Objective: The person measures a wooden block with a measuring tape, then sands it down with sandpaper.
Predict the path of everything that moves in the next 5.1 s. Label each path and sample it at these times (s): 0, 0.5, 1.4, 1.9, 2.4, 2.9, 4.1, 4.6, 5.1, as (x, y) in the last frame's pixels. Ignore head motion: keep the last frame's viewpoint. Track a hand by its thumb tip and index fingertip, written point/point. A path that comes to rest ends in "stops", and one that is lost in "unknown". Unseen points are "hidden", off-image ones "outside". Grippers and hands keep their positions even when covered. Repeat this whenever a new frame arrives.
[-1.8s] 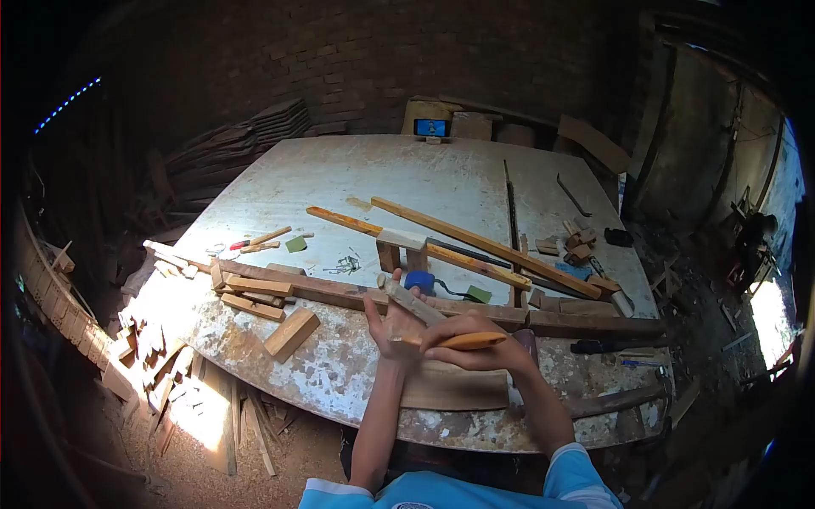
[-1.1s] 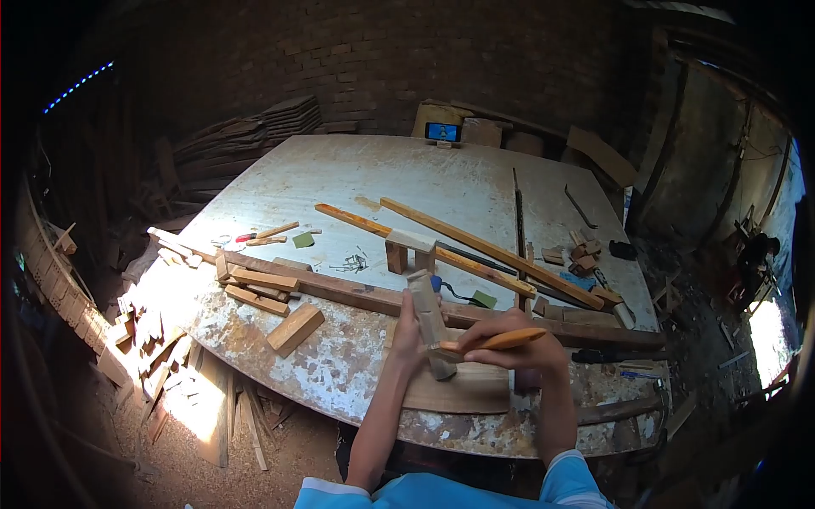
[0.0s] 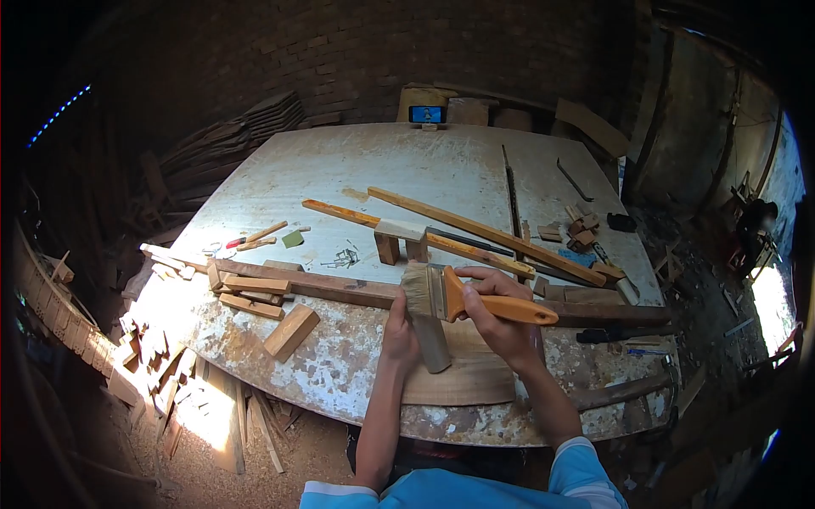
small flat wooden block: (428, 328) (427, 325) hidden hidden (411, 313) (404, 315) (416, 313) (397, 303) (401, 312)
orange-handled paintbrush: (469, 299) (464, 314) (417, 350) (429, 326) (429, 333) (446, 359) (470, 360) (442, 337) (443, 360)
left hand: (396, 290)/(426, 273) (399, 292)/(428, 279) (386, 301)/(403, 289) (382, 296)/(402, 285) (370, 288)/(400, 270) (370, 284)/(390, 269) (367, 283)/(379, 266) (359, 286)/(381, 267) (356, 284)/(379, 263)
right hand: (466, 289)/(465, 298) (454, 306)/(464, 304) (413, 361)/(414, 358) (422, 362)/(415, 357) (437, 358)/(422, 353) (446, 368)/(435, 368) (460, 369)/(443, 364) (439, 349)/(426, 336) (446, 369)/(429, 364)

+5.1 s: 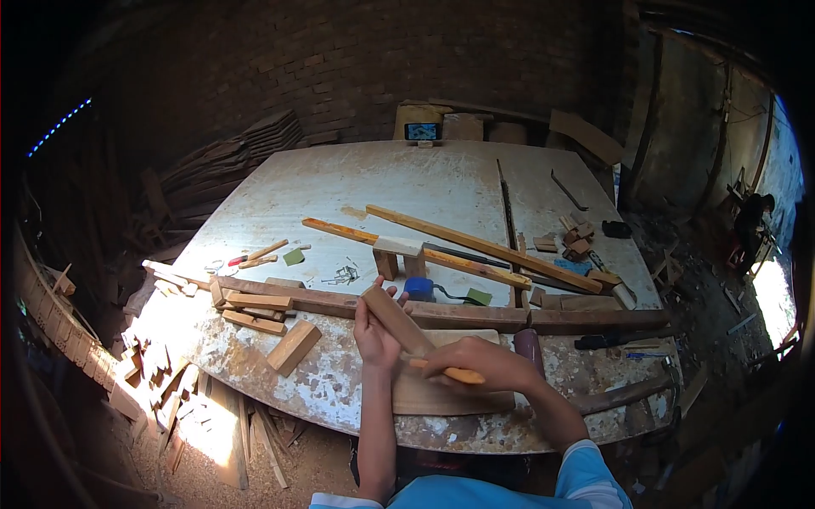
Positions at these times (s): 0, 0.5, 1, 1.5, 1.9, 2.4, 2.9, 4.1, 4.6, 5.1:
small flat wooden block: (400, 324) (411, 334) (402, 329) (408, 335) (400, 319) (415, 350) (407, 323) (398, 308) (407, 324) (404, 328)
orange-handled paintbrush: (441, 369) (451, 326) (448, 391) (448, 386) (438, 358) (435, 350) (446, 361) (440, 354) (438, 368) (452, 384)
left hand: (355, 298)/(377, 278) (364, 303)/(391, 283) (362, 302)/(390, 278) (371, 308)/(399, 281) (369, 303)/(395, 277) (369, 312)/(397, 285) (370, 311)/(393, 284) (373, 317)/(401, 292) (371, 306)/(393, 286) (361, 300)/(379, 283)
right hand: (444, 378)/(427, 373) (456, 345)/(437, 335) (450, 389)/(435, 390) (454, 384)/(435, 386) (452, 377)/(438, 371) (445, 374)/(423, 363) (446, 377)/(433, 361) (452, 373)/(435, 359) (455, 377)/(432, 371) (458, 381)/(439, 381)

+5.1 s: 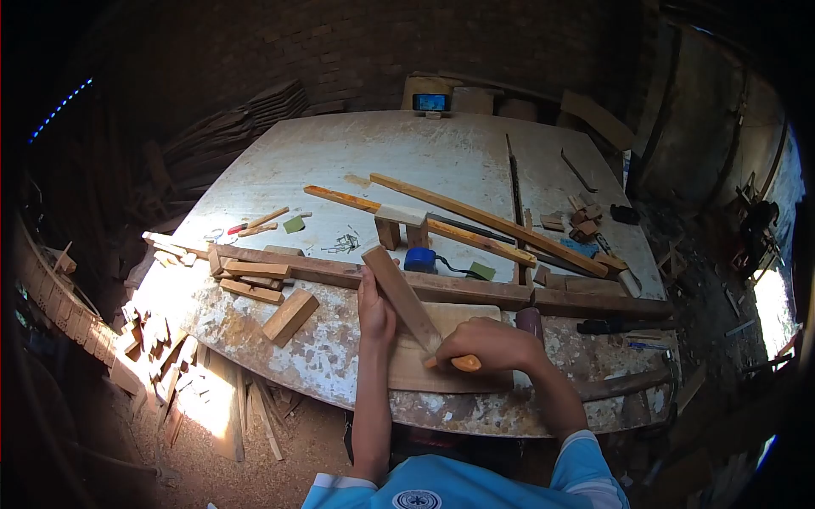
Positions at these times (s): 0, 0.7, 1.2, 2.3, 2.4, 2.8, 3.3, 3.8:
small flat wooden block: (404, 300) (420, 310) (462, 365) (445, 367) stops
orange-handled paintbrush: (451, 361) (472, 348) (577, 372) (591, 376) stops
blue tape measure: (420, 260) (420, 260) (420, 260) (487, 382) (488, 406) (499, 406) (483, 407) (519, 389)
left hand: (360, 269)/(379, 252) (436, 294)/(439, 276) (468, 376)/(470, 344) (497, 408)/(498, 365) (501, 436)/(505, 392) (469, 406)/(491, 390) (469, 412)/(483, 394) (394, 384)/(397, 384)
right hand: (456, 358)/(437, 358) (468, 356)/(463, 345) (608, 379)/(615, 371) (492, 404)/(513, 368) (475, 431)/(499, 385) (472, 433)/(514, 392) (464, 427)/(484, 388) (501, 412)/(514, 377)

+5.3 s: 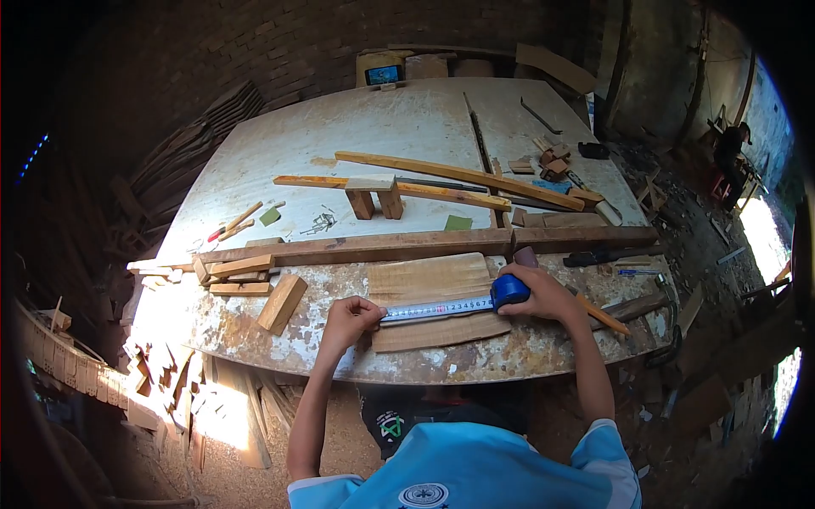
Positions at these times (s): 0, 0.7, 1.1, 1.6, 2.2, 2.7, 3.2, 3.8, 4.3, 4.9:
left hand: (383, 310)/(377, 314) (384, 309)/(377, 313) (384, 309)/(384, 302) (385, 317)/(383, 310) (381, 322)/(382, 310) (385, 324)/(382, 313) stops
right hand: (501, 314)/(503, 276) (499, 289)/(499, 278) (499, 285)/(498, 275) (499, 286)/(500, 275) (500, 288)/(500, 274) (501, 289)/(501, 274) (504, 288)/(505, 273) (503, 288)/(503, 273) (507, 282)/(503, 272) (507, 282)/(502, 271)

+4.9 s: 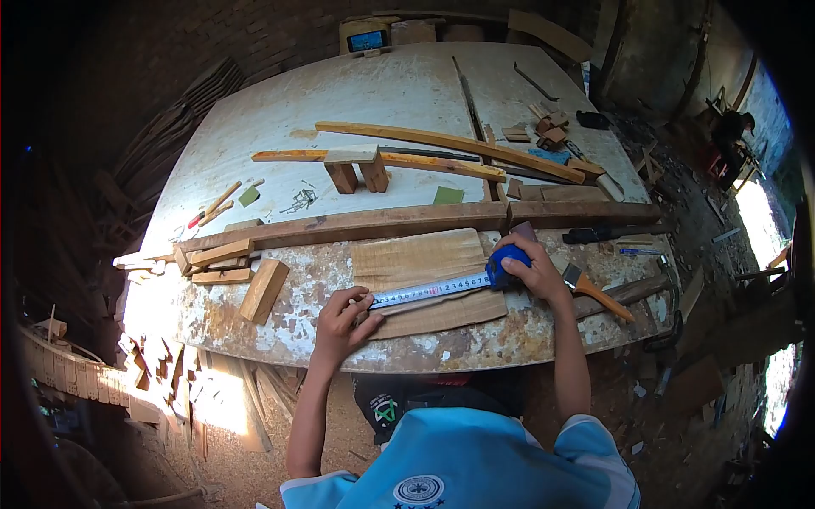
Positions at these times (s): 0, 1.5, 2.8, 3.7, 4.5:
small flat wooden block: (430, 299) (430, 299) (393, 214) (411, 215) (413, 215)
blue tape measure: (508, 266) (492, 348) (485, 255) stops
left hand: (376, 314)/(370, 301) (375, 320)/(376, 313) (369, 198)/(395, 194) (395, 209)/(408, 200) (396, 210)/(407, 201)
right hand: (504, 266)/(498, 252) (488, 377)/(466, 327) (480, 251)/(463, 248) stops

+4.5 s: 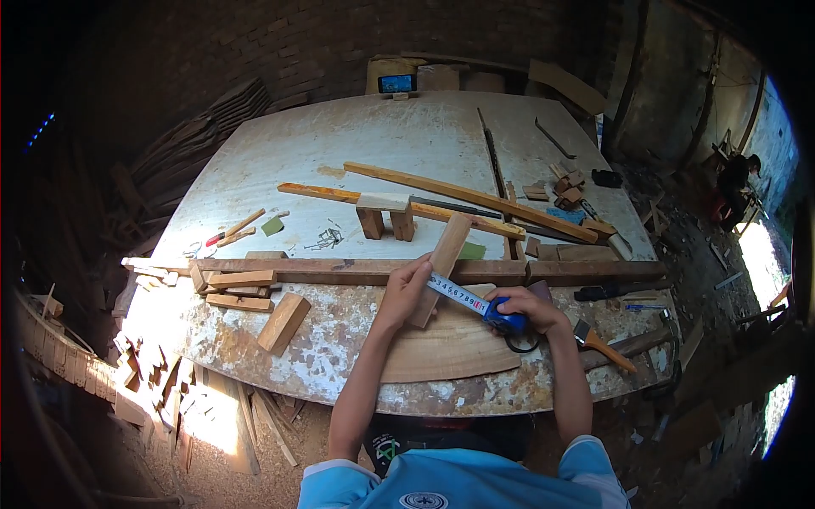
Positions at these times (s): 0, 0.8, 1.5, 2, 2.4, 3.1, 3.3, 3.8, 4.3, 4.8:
left hand: (429, 264)/(437, 255) (427, 261)/(437, 253) (429, 265)/(439, 257) (428, 265)/(441, 258) (428, 265)/(440, 261) (420, 260)/(438, 268) (425, 260)/(446, 274) (429, 264)/(443, 270) (428, 265)/(438, 274) (427, 264)/(451, 269)
right hand: (498, 308)/(485, 307) (499, 309)/(485, 306) (503, 307)/(485, 307) (507, 305)/(488, 309) (505, 307)/(487, 310) (513, 305)/(491, 303) stops

